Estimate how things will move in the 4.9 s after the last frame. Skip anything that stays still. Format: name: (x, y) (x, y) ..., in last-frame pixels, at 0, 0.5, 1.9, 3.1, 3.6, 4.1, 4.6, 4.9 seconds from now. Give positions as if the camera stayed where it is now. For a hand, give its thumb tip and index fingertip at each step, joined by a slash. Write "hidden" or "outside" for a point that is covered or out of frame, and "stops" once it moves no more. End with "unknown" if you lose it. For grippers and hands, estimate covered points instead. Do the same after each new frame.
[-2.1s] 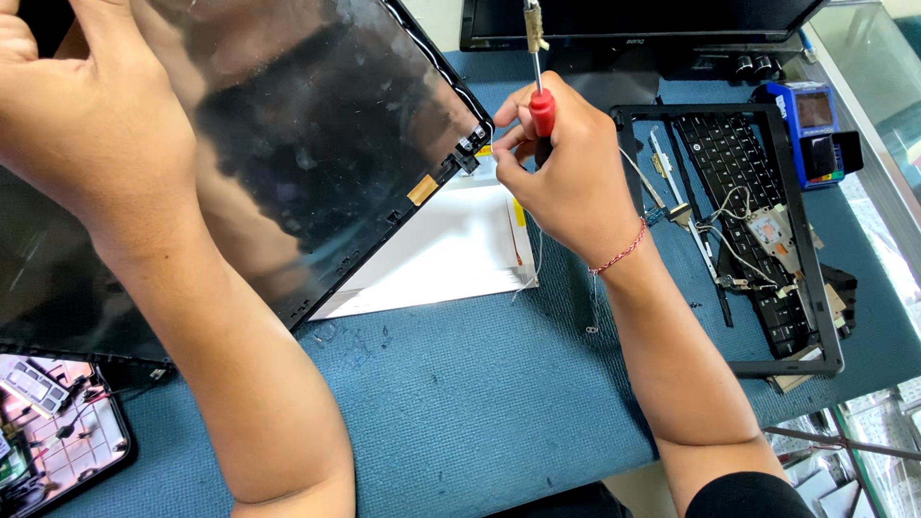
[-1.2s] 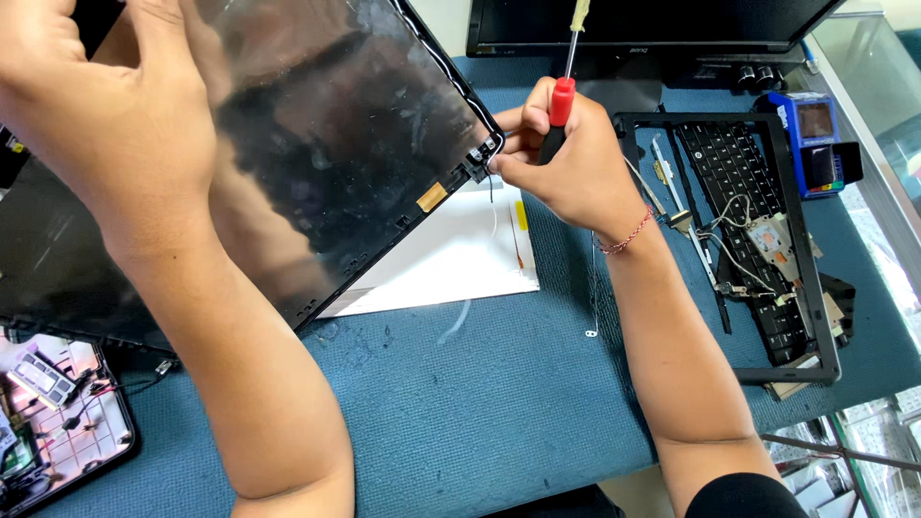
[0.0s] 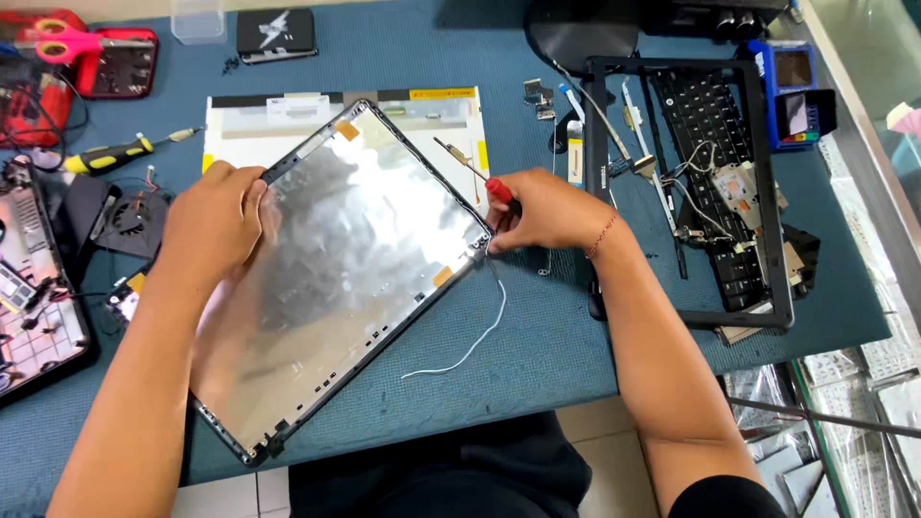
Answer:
foil-lined laptop screen back cover: (328, 273) (300, 257) (306, 244) (308, 244) stops
red and black screwdriver: (498, 190) (523, 185) (505, 210) (499, 219) (500, 225) (508, 229) (483, 267) (517, 254)
thin white antenna wire: (479, 340) (464, 327) (464, 327) (461, 322) (477, 319) (463, 323) (444, 323) (443, 282)
left hand: (260, 188)/(262, 180) (443, 274)/(451, 241) (474, 293)/(475, 226) (477, 295)/(476, 230) (476, 293)/(474, 230) (470, 288)/(474, 227) (472, 289)/(463, 230) (468, 284)/(475, 226)
right hand: (497, 251)/(504, 227) (508, 216)/(529, 203) (499, 252)/(511, 229) (493, 268)/(507, 236) (499, 258)/(506, 236) (503, 274)/(514, 239) (483, 295)/(486, 258) (497, 261)/(515, 258)

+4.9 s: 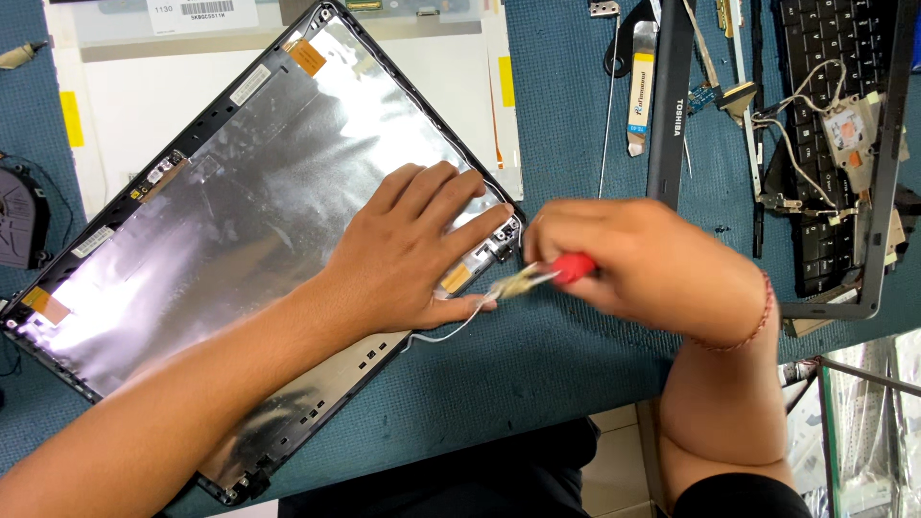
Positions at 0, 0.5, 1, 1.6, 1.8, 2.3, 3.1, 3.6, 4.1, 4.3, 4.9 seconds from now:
red and black screwdriver: (571, 268) (578, 199) (556, 204) (552, 206) (547, 208) (532, 221) (510, 241) (542, 225) (541, 232) (539, 232) (526, 230)
thin white antenna wire: (468, 321) (481, 186) (490, 171) (478, 129) (468, 137) (453, 133) (470, 262) (315, 223) (333, 223) (335, 218) (342, 228)
left hand: (497, 305)/(503, 210) (499, 307)/(500, 213) (498, 305)/(499, 216) (496, 305)/(500, 214) (495, 305)/(500, 213) (496, 304)/(489, 222) (462, 258)/(453, 227) (483, 278)/(449, 263) (485, 260)/(481, 244) (486, 250)/(475, 246) (488, 245)/(472, 249)
right hand: (539, 273)/(570, 277) (529, 231)/(585, 222) (519, 234)/(549, 227) (511, 244)/(544, 225) (506, 242)/(553, 226) (499, 247)/(530, 232) (484, 261)/(515, 246) (528, 254)/(524, 241) (528, 256)/(531, 242) (526, 257)/(533, 243) (521, 252)/(539, 240)

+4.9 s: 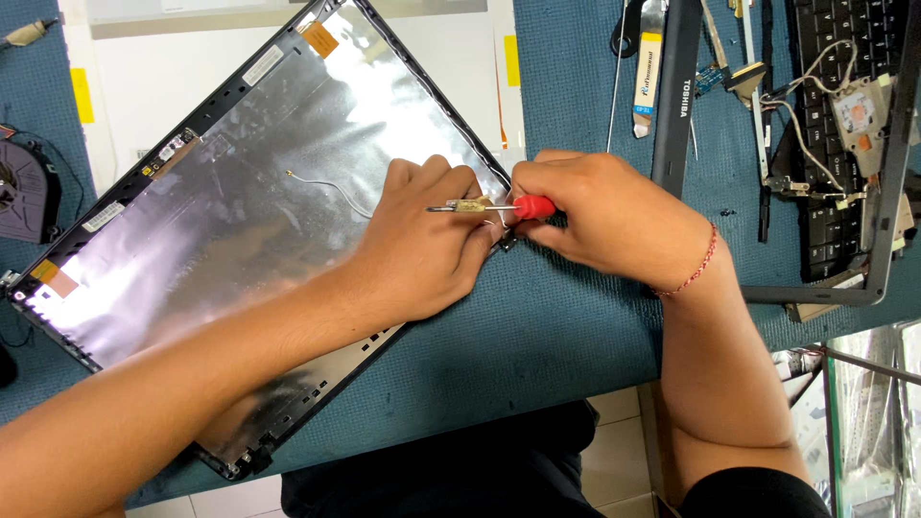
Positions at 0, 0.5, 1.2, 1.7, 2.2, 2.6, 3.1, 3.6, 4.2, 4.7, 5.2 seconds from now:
foil-lined laptop screen back cover: (265, 227) (289, 244) (280, 234) (255, 210) (256, 230) (255, 259) (262, 288) (265, 297) stops
red and black screwdriver: (532, 207) (521, 211) (541, 202) (545, 160) (615, 78) (622, 76) (639, 77) (599, 119) (608, 125) (595, 125) (575, 125)
thin white antenna wire: (350, 201) (384, 257) (516, 306) (491, 282) (485, 296) (474, 416) (516, 377) (510, 380) (514, 390) (531, 402) (464, 455)
left hand: (494, 221)/(478, 226) (511, 258)/(505, 245) (512, 294)/(513, 260) (506, 288)/(503, 256) (513, 336)/(465, 285) (455, 381)/(432, 362) (420, 304)/(426, 287) (464, 287)/(453, 286) (483, 290)/(472, 287) (501, 352)/(489, 352) (409, 329)/(401, 333)
right hand: (527, 230)/(545, 218) (530, 230)/(540, 215) (528, 223)/(550, 215) (505, 205)/(515, 172) (577, 94)/(599, 93) (588, 76)/(609, 93) (603, 71)/(619, 101) (557, 126)/(592, 150) (562, 135)/(598, 149) (551, 140)/(585, 150) (560, 145)/(566, 125)

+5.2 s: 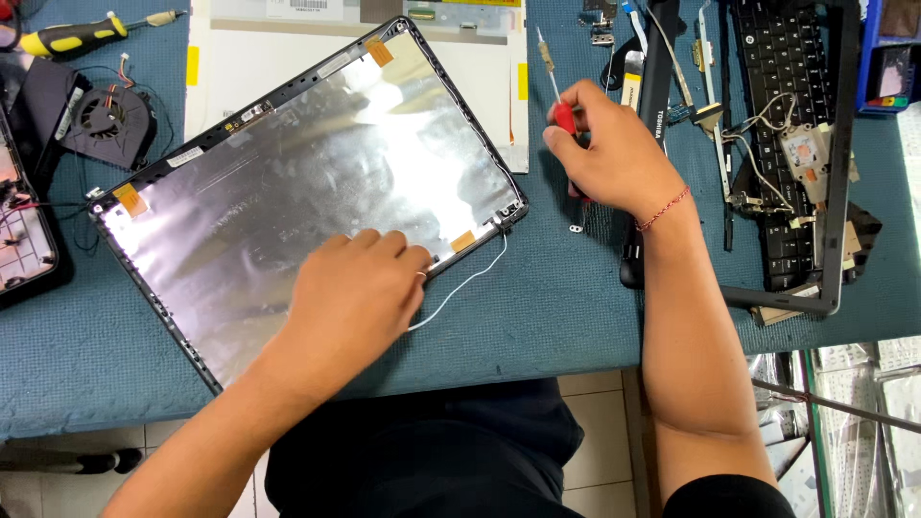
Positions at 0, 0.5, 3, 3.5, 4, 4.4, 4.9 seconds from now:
foil-lined laptop screen back cover: (307, 204) (307, 204) hidden hidden (504, 169) (457, 178) (448, 178)
red and black screwdriver: (564, 118) (566, 92) hidden hidden hidden hidden hidden
thin white antenna wire: (453, 292) (542, 253) stops
thin black antenna wire: (65, 206) hidden outside outside outside (79, 188) (16, 330)
left hand: (414, 272)/(406, 276) (216, 112)/(218, 98) outside outside outside (85, 242)/outside (210, 153)/(225, 138)
right hand: (552, 131)/(558, 119) (556, 99)/(574, 50) unknown

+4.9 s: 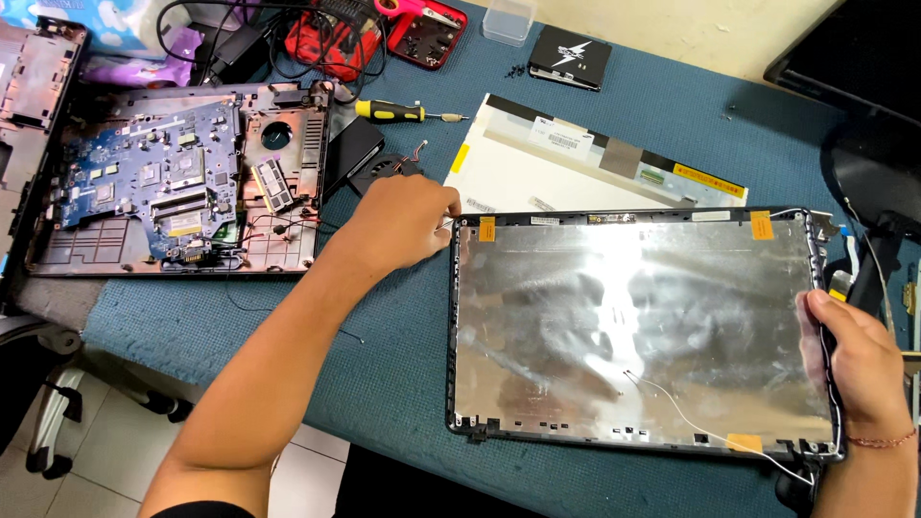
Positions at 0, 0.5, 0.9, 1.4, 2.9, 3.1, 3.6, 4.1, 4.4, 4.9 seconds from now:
left hand: (438, 226)/(450, 217) (453, 209)/(453, 209) (446, 223)/(446, 226) (446, 225)/(446, 228) (457, 233)/(455, 233) (452, 245)/(447, 243) (434, 248)/(434, 244) (428, 246)/(436, 243) (449, 247)/(448, 252) (451, 251)/(456, 253)
right hand: (815, 297)/(808, 293) (823, 306)/(809, 309) stops

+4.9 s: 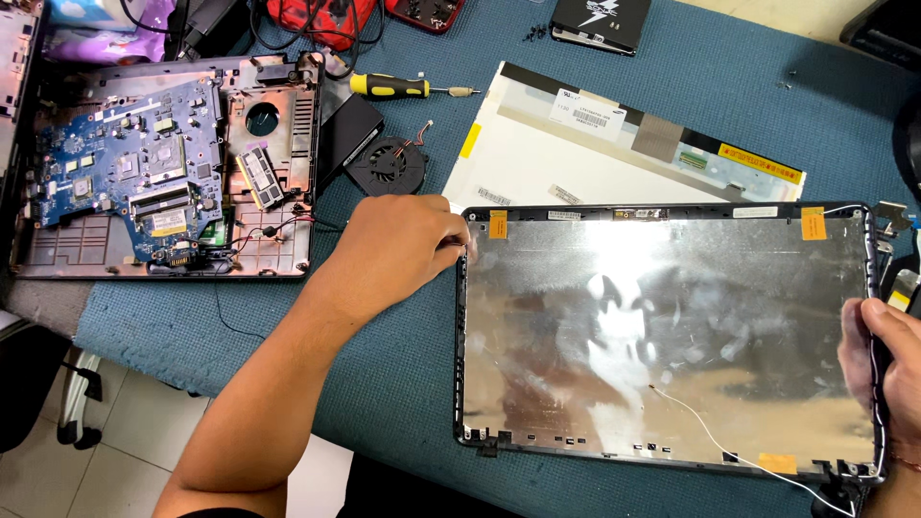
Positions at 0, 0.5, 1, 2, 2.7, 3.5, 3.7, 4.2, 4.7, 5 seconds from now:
foil-lined laptop screen back cover: (665, 334) (665, 334) (664, 334) (664, 333) (662, 332) (666, 333) (681, 318) (677, 305) stops
thin black antenna wire: (233, 328) (234, 326) (242, 322) (249, 318) (454, 291) (447, 288) (460, 263) (471, 251) (477, 263) (478, 265)
left hand: (457, 249)/(463, 250) (444, 267)/(451, 266) (456, 270)/(452, 270) (443, 278)/(452, 279) (443, 291)/(438, 298) (422, 290)/(423, 294) (441, 270)/(435, 273) (456, 256)/(459, 252) (467, 268)/(477, 262) (471, 264)/(478, 264)
right hand: (873, 302)/(856, 305) (873, 301)/(849, 313) (873, 302)/(854, 309) (874, 301)/(854, 315) (872, 301)/(856, 322) (877, 297)/(861, 320) (900, 306)/(887, 293) (900, 298)/(890, 306) (897, 295)/(887, 300) (893, 294)/(883, 306)

